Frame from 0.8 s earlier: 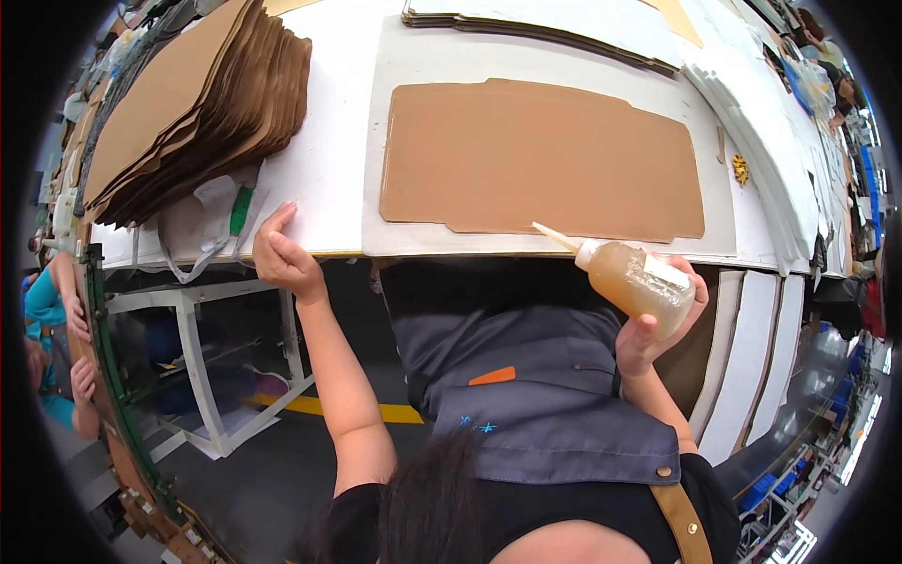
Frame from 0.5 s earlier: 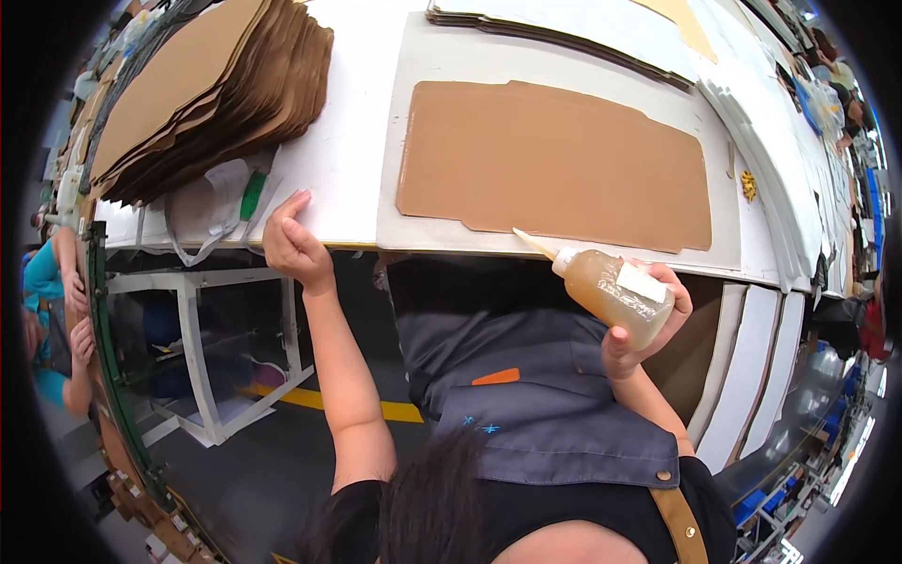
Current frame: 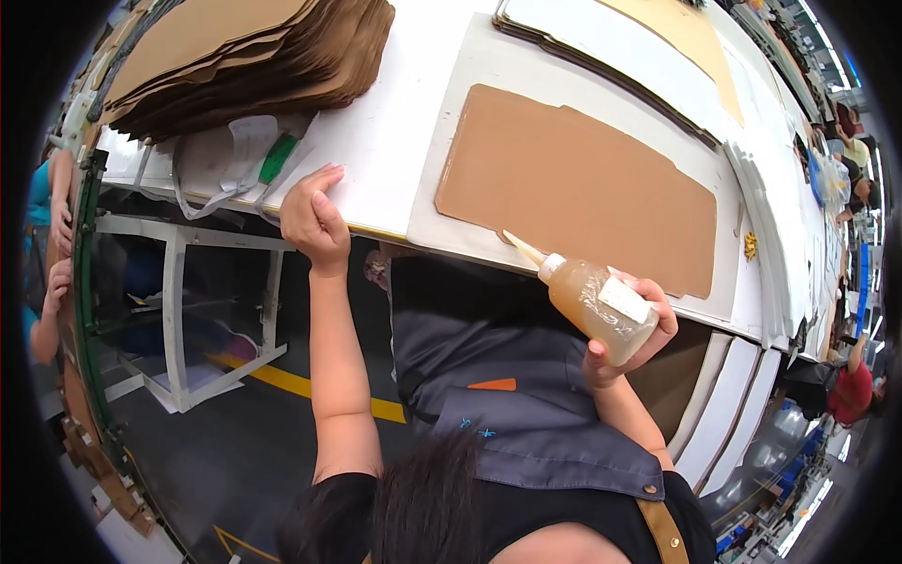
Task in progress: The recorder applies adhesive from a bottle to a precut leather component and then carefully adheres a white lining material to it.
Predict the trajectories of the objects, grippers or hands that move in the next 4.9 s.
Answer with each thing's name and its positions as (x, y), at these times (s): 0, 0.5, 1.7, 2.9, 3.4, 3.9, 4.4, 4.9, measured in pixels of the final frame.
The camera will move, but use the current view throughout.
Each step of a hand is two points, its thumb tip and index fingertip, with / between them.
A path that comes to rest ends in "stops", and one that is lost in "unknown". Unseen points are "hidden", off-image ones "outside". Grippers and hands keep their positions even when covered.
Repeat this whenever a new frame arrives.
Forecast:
translucent glue squeeze bottle: (598, 306) (551, 280) (744, 303) (753, 285) stops
white lining sheet: (784, 240) (784, 240) (784, 240) (784, 240) (784, 240) (784, 240) (802, 242) (786, 220)
left hand: (316, 188)/(337, 172) (323, 189)/(339, 177) (291, 185)/(308, 177) (329, 175)/(344, 168) (300, 176)/(324, 176) (615, 75)/(608, 89) (738, 177)/(730, 178) (756, 215)/(751, 208)
right hand: (583, 353)/(657, 301) (544, 335)/(618, 269) (755, 314)/(744, 285) (802, 261)/(807, 256) (787, 229)/(788, 232) (782, 232)/(784, 233) (786, 236)/(786, 240) (791, 249)/(792, 252)

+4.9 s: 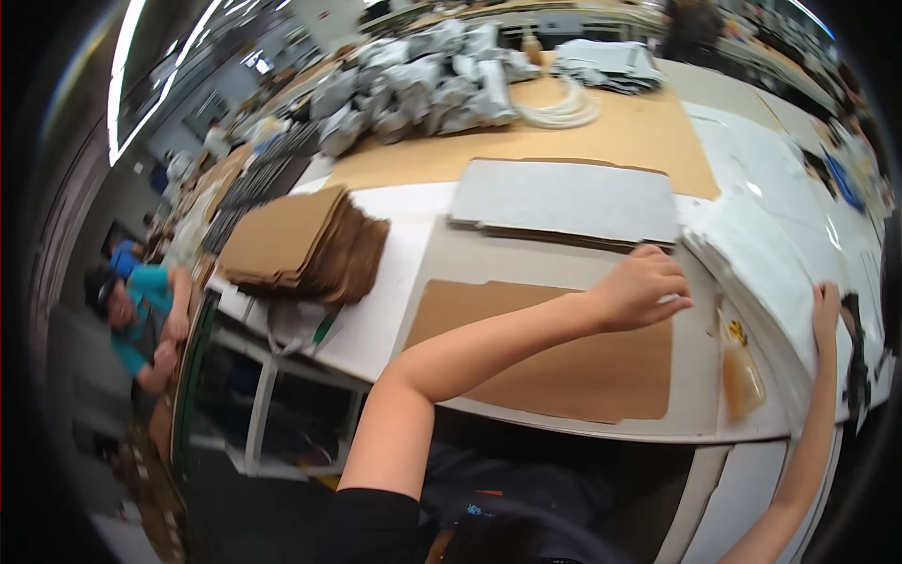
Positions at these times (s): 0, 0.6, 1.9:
white lining sheet: (771, 272) (758, 262) (817, 295)
left hand: (686, 306)/(680, 302) (678, 295)/(679, 291) (720, 189)/(722, 187)
right hand: (819, 286)/(822, 289) (805, 275)/(809, 274) (844, 340)/(851, 338)

